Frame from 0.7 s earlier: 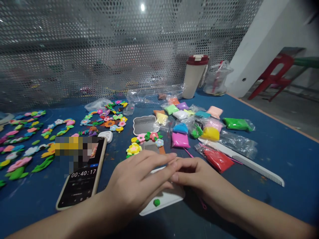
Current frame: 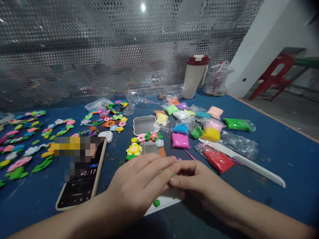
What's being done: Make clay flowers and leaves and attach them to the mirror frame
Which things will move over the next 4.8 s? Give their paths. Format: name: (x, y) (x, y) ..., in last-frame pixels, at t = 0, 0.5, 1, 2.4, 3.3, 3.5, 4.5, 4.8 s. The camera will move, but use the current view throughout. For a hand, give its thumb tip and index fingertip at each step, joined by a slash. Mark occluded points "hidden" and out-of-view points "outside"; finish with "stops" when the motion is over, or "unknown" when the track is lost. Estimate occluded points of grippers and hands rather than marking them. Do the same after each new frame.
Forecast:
green clay leaf piece: hidden hidden (169, 173) (164, 186) stops
pink plastic clay knife: (204, 206) (204, 206) (204, 206) hidden (183, 166) (181, 166) (165, 185) (165, 187)
left hand: (171, 182)/(178, 168) (172, 176)/(180, 169) (170, 173)/(178, 166) (157, 165)/(163, 159) (169, 193)/(161, 182) (169, 192)/(163, 184) (154, 172)/(150, 178) (156, 173)/(149, 179)
right hand: (168, 184)/(168, 183) (168, 180)/(166, 178) (170, 175)/(165, 177) (158, 201)/(167, 187) (193, 171)/(190, 173) (196, 173)/(190, 174) (173, 179)/(168, 184) (172, 178)/(168, 186)

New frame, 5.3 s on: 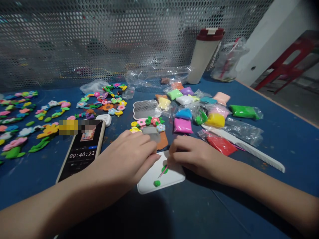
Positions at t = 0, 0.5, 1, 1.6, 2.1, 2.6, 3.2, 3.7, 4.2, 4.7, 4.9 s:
pink plastic clay knife: (165, 169) (165, 166) (165, 166) (173, 147) (192, 145) (185, 151) (183, 144) (168, 159) stops
left hand: (159, 156)/(150, 161) (157, 151)/(153, 158) (166, 168)/(159, 164) (155, 158)/(154, 160) (153, 159)/(152, 164) (153, 166)/(151, 161) (162, 157)/(154, 164) (156, 165)/(149, 170) (153, 166)/(146, 172) stops
right hand: (173, 160)/(169, 167) (175, 156)/(169, 161) (173, 164)/(173, 170) (184, 150)/(176, 150) (183, 147)/(175, 138) (174, 150)/(170, 156) (177, 148)/(172, 144) (177, 155)/(174, 160) (174, 156)/(172, 160) stops

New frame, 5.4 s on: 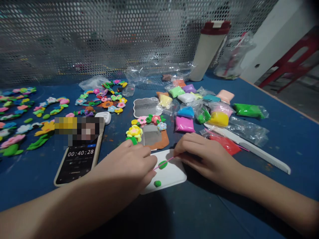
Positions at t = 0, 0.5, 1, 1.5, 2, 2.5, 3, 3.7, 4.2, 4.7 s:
green clay leaf piece: (163, 165) (163, 165) (163, 165) (163, 165) (163, 165) (165, 167) (165, 166) (173, 162) (174, 158) (178, 157)
pink plastic clay knife: (169, 160) (170, 162) (176, 154) (195, 150) (195, 139) (193, 142) (192, 143) (207, 137) (205, 162) (196, 160)
left hand: (154, 169)/(150, 173) (161, 169)/(160, 168) (165, 167)/(158, 162) (166, 156)/(159, 165) (159, 157)/(157, 164) (162, 168)/(165, 169) (167, 169)/(159, 164) (167, 161)/(170, 165) (173, 157)/(169, 144) (177, 159)/(172, 140)
right hand: (178, 155)/(175, 161) (177, 159)/(177, 164) (189, 150)/(177, 155) (181, 156)/(176, 155) (183, 141)/(182, 149) (180, 144)/(182, 155) (181, 145)/(180, 154) (190, 137)/(180, 134) (184, 161)/(177, 156) (182, 157)/(173, 150)

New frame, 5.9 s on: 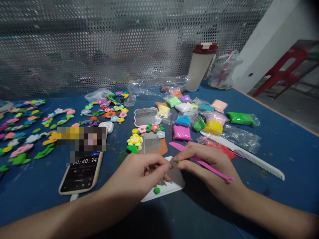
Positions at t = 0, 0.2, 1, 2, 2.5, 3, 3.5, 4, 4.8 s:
green clay leaf piece: (180, 161) (180, 161) (183, 158) (179, 158) (177, 159) (170, 157) (163, 155) hidden hidden
pink plastic clay knife: (201, 163) (200, 163) (203, 158) (200, 159) (204, 163) hidden (238, 158) (214, 158) (186, 156)
left hand: (170, 167)/(172, 181) (169, 167)/(170, 183) (170, 171)/(170, 187) (171, 177)/(174, 194) (176, 164)/(176, 176) (174, 151)/(173, 171) (172, 158)/(171, 159) (169, 157)/(166, 163) (169, 152)/(163, 170)
right hand: (177, 162)/(176, 168) (177, 165)/(175, 168) (178, 158)/(179, 164) (179, 159)/(175, 159) (179, 159)/(172, 162) (190, 156)/(174, 149) (195, 143)/(186, 152) (188, 150)/(183, 162) (193, 155)/(174, 145)

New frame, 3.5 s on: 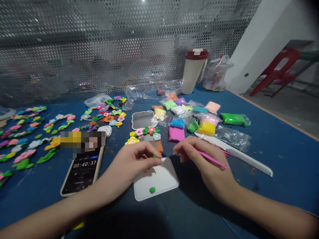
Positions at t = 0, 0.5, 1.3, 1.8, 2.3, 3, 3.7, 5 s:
green clay leaf piece: (155, 157) hidden hidden (158, 160) (157, 162) (161, 165) (166, 168) (174, 166)
pink plastic clay knife: (205, 156) (192, 157) (177, 157) (173, 166) stops
left hand: (163, 159)/(163, 160) (160, 158)/(158, 163) (160, 154)/(156, 171) (164, 162)/(161, 162) (164, 165)/(159, 165) (170, 174)/(168, 171) (171, 167)/(168, 178) (172, 167)/(168, 175)
right hand: (182, 145)/(175, 154) (177, 151)/(173, 162) (185, 156)/(168, 148) (183, 159)/(161, 154) (181, 159)/(165, 153) (168, 176)/(157, 163) (168, 170)/(159, 159) (169, 168)/(167, 170)

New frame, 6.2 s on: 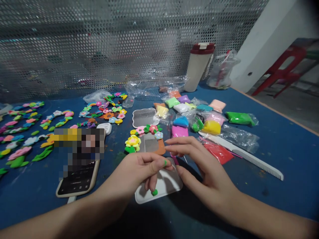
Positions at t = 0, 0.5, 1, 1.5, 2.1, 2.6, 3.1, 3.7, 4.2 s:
green clay leaf piece: (165, 163) (164, 163) (169, 171) (169, 167) (170, 163) (166, 164) (165, 169) (161, 173) (161, 173)
pink plastic clay knife: (176, 161) (176, 161) (176, 161) (176, 161) (176, 161) (176, 161) (176, 161) (176, 161) (175, 170)
left hand: (168, 159)/(170, 174) (168, 156)/(166, 174) (178, 170)/(168, 178) (169, 156)/(165, 179) (172, 161)/(167, 174) (173, 166)/(167, 177) (149, 137)/(157, 149) (152, 164)/(155, 164) (151, 170)/(153, 172)
right hand: (179, 164)/(167, 155) (179, 165)/(167, 155) (170, 178)/(163, 163) (173, 166)/(166, 164) (170, 167)/(168, 162) (169, 171)/(159, 160) (168, 170)/(158, 166) (174, 156)/(174, 156) (175, 156)/(175, 155)

